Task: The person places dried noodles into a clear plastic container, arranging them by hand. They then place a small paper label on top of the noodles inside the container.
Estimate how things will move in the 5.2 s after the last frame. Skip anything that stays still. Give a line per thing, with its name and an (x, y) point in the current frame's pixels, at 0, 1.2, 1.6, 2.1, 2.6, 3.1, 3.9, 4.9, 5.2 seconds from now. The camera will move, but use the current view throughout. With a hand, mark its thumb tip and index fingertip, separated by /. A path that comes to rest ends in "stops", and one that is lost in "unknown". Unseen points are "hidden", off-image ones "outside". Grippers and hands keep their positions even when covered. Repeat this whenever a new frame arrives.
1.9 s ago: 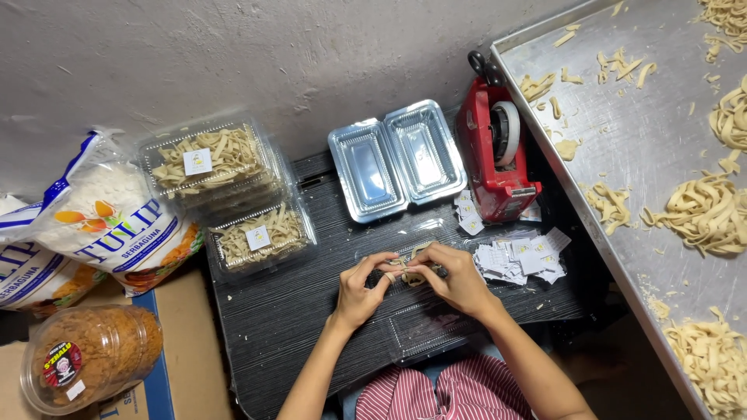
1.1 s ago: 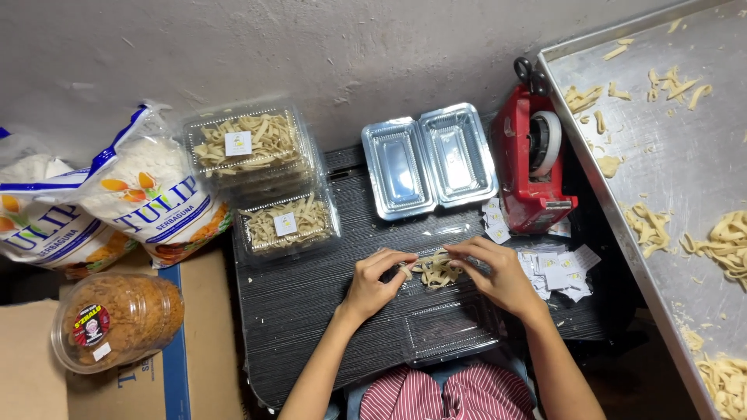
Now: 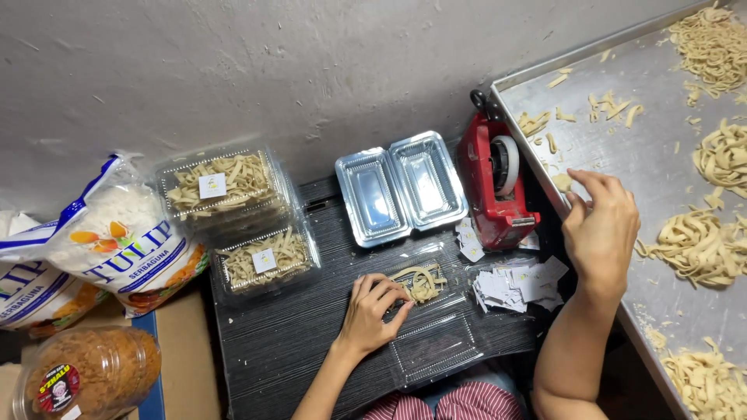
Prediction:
small clump of dried noodles: (532, 121) (543, 185) (419, 288) (408, 288) hidden hidden hidden hidden hidden
left hand: (411, 306)/(408, 300) (407, 302)/(406, 297) (418, 330)/(412, 287) (409, 306)/(402, 291) (395, 290)/(394, 287) (404, 300)/(401, 288) (406, 301)/(407, 290) (404, 301)/(405, 298) (403, 300)/(403, 297)
right hand: (579, 198)/(570, 171) (549, 197)/(547, 179) (436, 291)/(430, 284) (411, 293)/(411, 281) (414, 290)/(415, 274) (409, 290)/(405, 283) (405, 305)/(400, 292) (416, 298)/(414, 275) (418, 298)/(420, 278)

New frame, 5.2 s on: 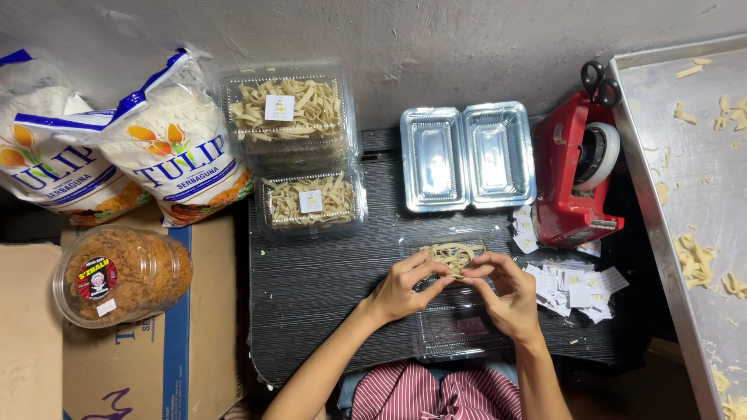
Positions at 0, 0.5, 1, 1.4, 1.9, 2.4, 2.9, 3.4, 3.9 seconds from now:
right hand: (466, 278)/(473, 259) (463, 279)/(470, 249) (457, 280)/(453, 269) (474, 263)/(473, 267) (461, 273)/(459, 274) (455, 287)/(458, 262) (463, 282)/(464, 279) (457, 281)/(455, 273) (457, 275)/(457, 273)

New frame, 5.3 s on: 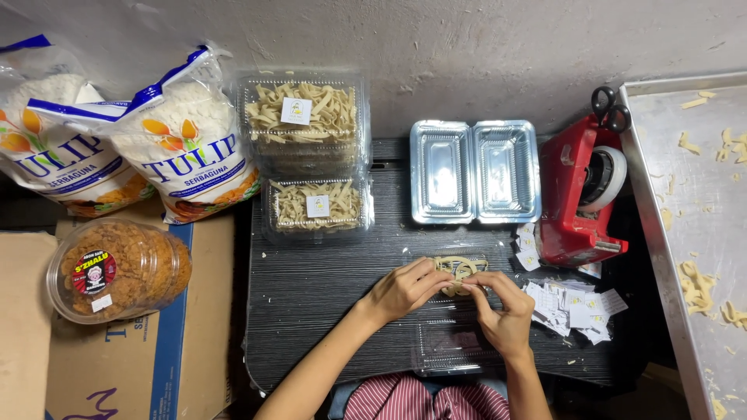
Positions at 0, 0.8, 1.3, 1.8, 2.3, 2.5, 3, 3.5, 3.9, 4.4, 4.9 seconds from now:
portion of flat dried noodles: (459, 273) (457, 271) (456, 273) (453, 275) (449, 269) (451, 269) (443, 274) (453, 272) (456, 271) (457, 272) (467, 274)
left hand: (445, 284)/(451, 275) (441, 279)/(447, 269) (441, 278)/(447, 267) (443, 275)/(441, 255) (455, 301)/(454, 241) (457, 294)/(456, 244) (452, 284)/(454, 274) (442, 276)/(448, 270) (452, 290)/(455, 275) (451, 285)/(454, 273) (454, 293)/(449, 284)
right hand: (469, 285)/(466, 281) (460, 286)/(460, 281) (461, 277)/(459, 276) (472, 281)/(474, 264) (446, 282)/(444, 266) (458, 274)/(456, 268) (457, 279)/(460, 261) (461, 288)/(468, 259) (462, 289)/(466, 270) (457, 288)/(454, 282) (694, 254)/(698, 236)

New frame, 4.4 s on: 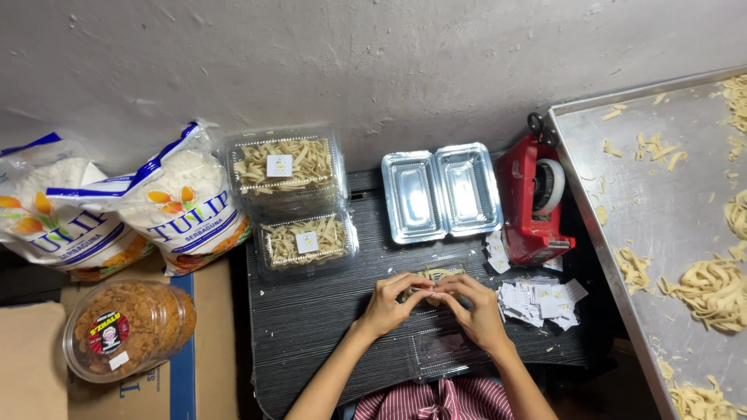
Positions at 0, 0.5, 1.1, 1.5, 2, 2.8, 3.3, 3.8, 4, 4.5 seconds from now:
flat dried noodle piece: (601, 215) (601, 215) (626, 211) hidden hidden hidden hidden hidden hidden hidden
small pile of dried noodles: (634, 270) (634, 270) (634, 270) (634, 270) (634, 270) (634, 270) (625, 262) (651, 264) (667, 277) (454, 284)
left hand: (431, 295)/(432, 284) (436, 301)/(431, 294) (436, 299)/(432, 293) (439, 297)/(436, 283) (432, 292)/(431, 282) (430, 283)/(431, 274) (429, 299)/(440, 268) (437, 290)/(452, 272) (441, 292)/(457, 271) (447, 290)/(453, 272)
right hand: (436, 297)/(433, 292) (618, 242)/(617, 228) (625, 214)/(637, 209) (444, 293)/(442, 281) (430, 286)/(429, 285) (587, 258)/(590, 255) (622, 273)/(633, 253) (658, 267)/(667, 258) (666, 272)/(674, 259) (456, 290)/(452, 274)

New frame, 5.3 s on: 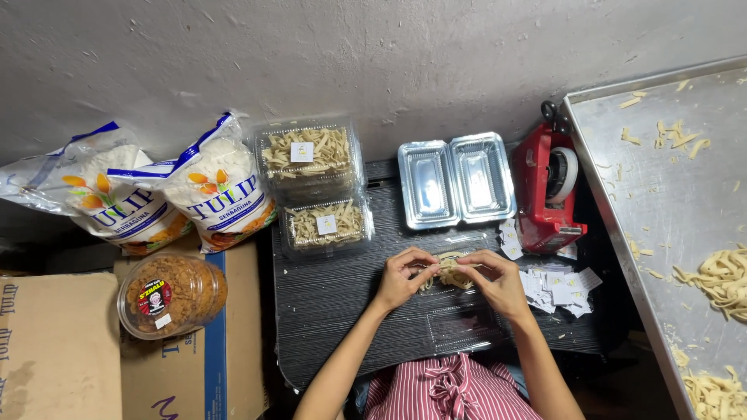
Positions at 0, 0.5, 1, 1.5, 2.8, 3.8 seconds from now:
right hand: (460, 267)/(459, 259) (457, 272)/(457, 267) (454, 271)/(455, 273) (447, 282)/(446, 265) (452, 271)/(452, 273) (454, 271)/(453, 274)

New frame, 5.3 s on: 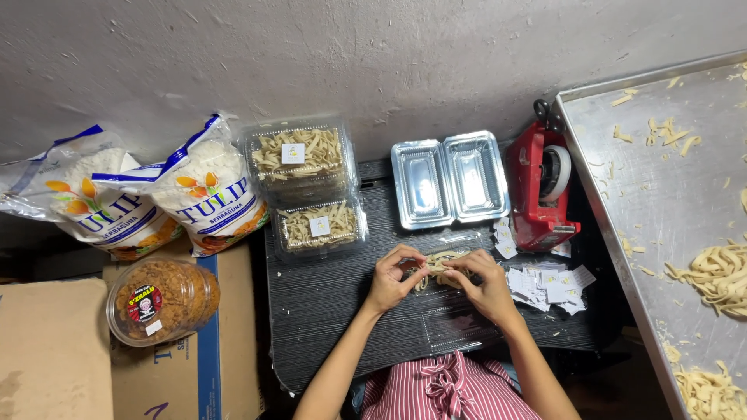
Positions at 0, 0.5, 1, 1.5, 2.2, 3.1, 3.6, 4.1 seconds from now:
loose dried noodle strips: (671, 134) (671, 134) (671, 134) (671, 134) (671, 134) (666, 163) (662, 187) (455, 262)
left hand: (429, 269)/(426, 258) (436, 276)/(436, 269) (446, 280)/(448, 278) (448, 287)/(450, 280) (449, 285)/(449, 279) (453, 286)/(454, 282) (450, 289)/(450, 282) (443, 278)/(443, 260)
right hand: (447, 272)/(445, 267) (437, 279)/(434, 256) (545, 250)/(542, 245) (624, 229)/(614, 216) (634, 199)/(627, 194) (630, 154)/(622, 140) (647, 189)/(646, 177) (453, 263)/(449, 253)

